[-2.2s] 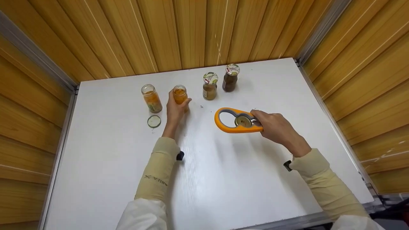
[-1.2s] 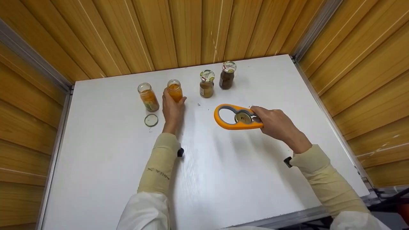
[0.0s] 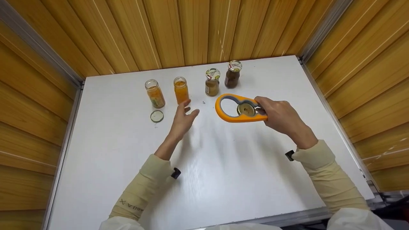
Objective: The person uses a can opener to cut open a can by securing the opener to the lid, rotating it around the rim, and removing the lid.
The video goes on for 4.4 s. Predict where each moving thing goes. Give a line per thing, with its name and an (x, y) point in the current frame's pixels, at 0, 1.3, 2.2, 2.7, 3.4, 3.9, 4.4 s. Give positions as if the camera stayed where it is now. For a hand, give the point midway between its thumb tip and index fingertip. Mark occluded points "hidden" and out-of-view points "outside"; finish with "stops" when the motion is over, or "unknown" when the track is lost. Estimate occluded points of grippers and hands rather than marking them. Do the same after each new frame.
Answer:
orange and gray jar opener: (243, 109) (228, 125) (225, 134) (225, 135) (233, 131) (241, 127) (243, 127)
gold jar lid with white underside: (246, 110) (230, 125) (227, 134) (226, 135) (202, 139) (177, 116) (181, 112)
left hand: (197, 106) (227, 125) (230, 135) (228, 137) (205, 139) (183, 121) (184, 116)
right hand: (260, 110) (243, 123) (239, 132) (238, 133) (247, 131) (254, 130) (256, 131)

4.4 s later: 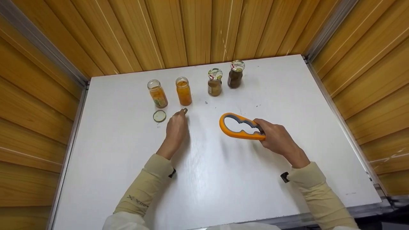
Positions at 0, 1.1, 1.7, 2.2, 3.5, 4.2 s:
orange and gray jar opener: (245, 127) (249, 127) (255, 122) (263, 117) (281, 111) (286, 114)
left hand: (186, 116) (189, 118) (192, 113) (203, 106) (215, 85) (216, 81)
right hand: (258, 132) (262, 131) (269, 127) (277, 122) (297, 119) (300, 122)

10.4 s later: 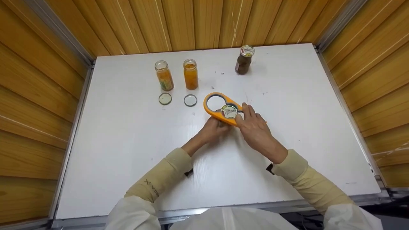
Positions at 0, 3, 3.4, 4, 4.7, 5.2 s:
orange and gray jar opener: (228, 111) (237, 108) (251, 107) (261, 103) (264, 101) (263, 99)
glass jar of yellowish-brown contents: (225, 122) hidden (225, 93) (221, 72) stops
white and green patterned jar lid: (229, 111) (239, 107) (253, 107) (263, 104) (266, 102) (265, 101)
right hand: (245, 123) (252, 103) (267, 106) (277, 106) (280, 105) (280, 102)

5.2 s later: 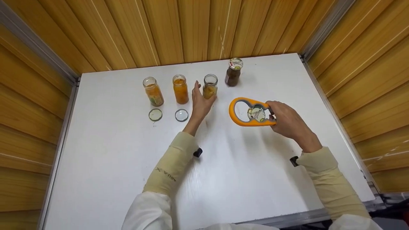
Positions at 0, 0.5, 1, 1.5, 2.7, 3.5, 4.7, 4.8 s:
orange and gray jar opener: (254, 112) (251, 111) (245, 117) (235, 126) (226, 137) stops
white and green patterned jar lid: (257, 114) (254, 112) (248, 118) (238, 126) (230, 136) stops
left hand: (210, 90) (216, 97) (225, 111) (227, 124) (227, 134) (228, 137) stops
right hand: (271, 115) (268, 113) (261, 117) (252, 123) (242, 132) stops

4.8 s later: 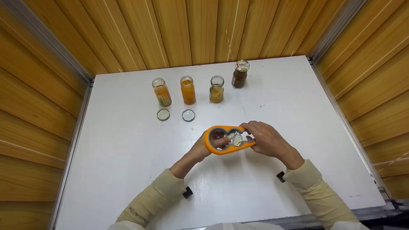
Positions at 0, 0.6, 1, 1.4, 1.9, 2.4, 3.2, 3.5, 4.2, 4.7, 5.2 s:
orange and gray jar opener: (233, 139) (247, 128) (259, 120) (264, 118) (263, 119) (264, 119) (267, 120) (269, 120) (276, 118) (286, 116) (296, 113)
white and green patterned jar lid: (235, 139) (224, 131) (219, 119) (217, 109) (218, 107) (219, 109) (219, 113) (218, 113) hidden hidden (215, 112)
left hand: (234, 138) (223, 130) (219, 117) (218, 109) (222, 111) (221, 112) (220, 118) (219, 117) (229, 107) (237, 98) (243, 88)
right hand: (247, 135) (261, 130) (274, 124) (279, 123) (278, 124) (278, 125) (282, 125) (283, 126) (292, 125) (301, 125) (309, 123)

